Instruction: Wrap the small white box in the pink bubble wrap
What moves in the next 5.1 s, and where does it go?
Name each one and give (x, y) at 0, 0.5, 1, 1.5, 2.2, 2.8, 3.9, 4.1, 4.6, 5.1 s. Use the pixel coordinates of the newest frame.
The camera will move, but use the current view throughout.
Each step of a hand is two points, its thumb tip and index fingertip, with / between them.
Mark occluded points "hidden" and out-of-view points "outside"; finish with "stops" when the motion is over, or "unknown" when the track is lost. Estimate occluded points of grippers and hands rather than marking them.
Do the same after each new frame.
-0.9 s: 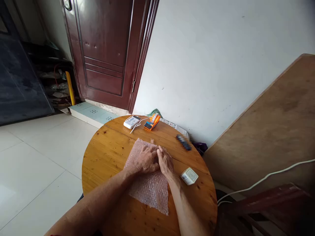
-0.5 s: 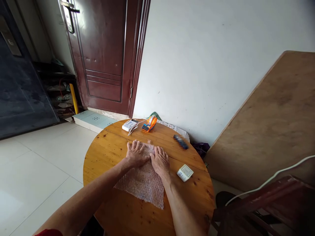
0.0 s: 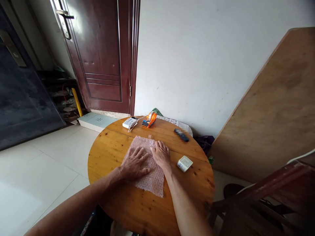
pink bubble wrap sheet: (145, 165) (145, 165) (145, 165) (145, 165) (145, 165) (145, 165) (143, 158) (147, 157) stops
small white box: (185, 164) (185, 164) (185, 164) (185, 164) (146, 156) (143, 157) (144, 161) stops
left hand: (152, 171)/(150, 155) (157, 189)/(159, 163) (151, 198)/(156, 170) (156, 200)/(159, 175) (150, 215)/(156, 180) (138, 185)/(138, 162) (131, 167)/(134, 169) (138, 153)/(139, 156) (138, 155)/(140, 154) (140, 155)/(141, 156)
right hand: (152, 147)/(155, 142) (154, 148)/(155, 142) (155, 147)/(157, 142) (169, 150)/(173, 142) (145, 157)/(144, 150) (145, 162)/(143, 151) (145, 159)/(145, 149) (150, 155)/(148, 148) (150, 157)/(150, 159) (150, 156)/(151, 160)

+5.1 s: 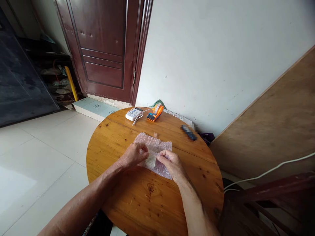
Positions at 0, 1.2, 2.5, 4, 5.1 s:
pink bubble wrap sheet: (153, 155) (150, 153) (160, 159) (148, 151) (149, 150)
left hand: (147, 154)/(147, 154) (131, 155)/(128, 153) (150, 161)/(150, 162) (155, 163)/(157, 163) (149, 162)/(154, 148)
right hand: (157, 155)/(159, 159) (144, 161)/(144, 156) (168, 152)/(168, 145) (154, 151)/(158, 146) (160, 147)/(159, 139)

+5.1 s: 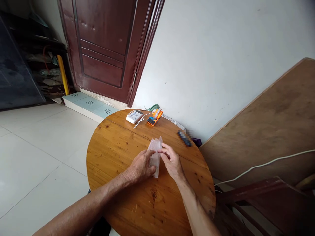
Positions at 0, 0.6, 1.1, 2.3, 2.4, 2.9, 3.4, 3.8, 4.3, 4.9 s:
pink bubble wrap sheet: (155, 157) (154, 155) (154, 156) (154, 169) (155, 169) (150, 165) (149, 163) (151, 162) stops
small white box: hidden hidden hidden hidden hidden (149, 166) (149, 163) (151, 162) stops
left hand: (151, 167)/(155, 152) (153, 168)/(158, 164) (153, 167)/(157, 162) (150, 171)/(158, 160) (150, 171)/(157, 162) (151, 156)/(149, 159) (150, 160)/(147, 144) (149, 158)/(150, 144) (149, 156)/(151, 146) (150, 155)/(152, 152)
right hand: (162, 153)/(161, 144) (161, 147)/(163, 143) (154, 143)/(158, 145) (159, 170)/(156, 170) (160, 167)/(157, 167) (153, 156)/(152, 158) (152, 149)/(153, 155) (155, 149)/(154, 153) (156, 150)/(154, 153) (158, 150)/(154, 151)

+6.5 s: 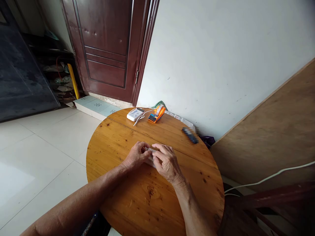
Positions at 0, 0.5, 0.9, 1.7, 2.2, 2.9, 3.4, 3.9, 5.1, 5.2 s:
left hand: (149, 152)/(149, 149) (149, 151)/(149, 148) (149, 151)/(149, 148) (146, 158)/(150, 154) (146, 160)/(152, 155) (147, 158)/(150, 154) (147, 159)/(150, 152) (147, 159)/(154, 153) (146, 158)/(150, 155) (146, 158)/(150, 154)
right hand: (156, 156)/(151, 157) (158, 154)/(152, 154) (159, 152)/(155, 154) (155, 150)/(153, 147) (157, 151)/(153, 153) (159, 151)/(155, 152) (156, 155)/(153, 156) (156, 156)/(153, 159) (156, 149)/(153, 151) (156, 150)/(152, 153)

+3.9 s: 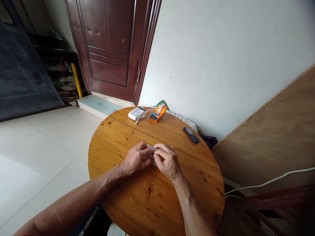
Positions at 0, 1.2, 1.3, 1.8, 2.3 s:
right hand: (157, 154)/(153, 157) (157, 147)/(154, 149) (156, 148)/(152, 151) (156, 153)/(151, 151) (162, 149)/(158, 150)

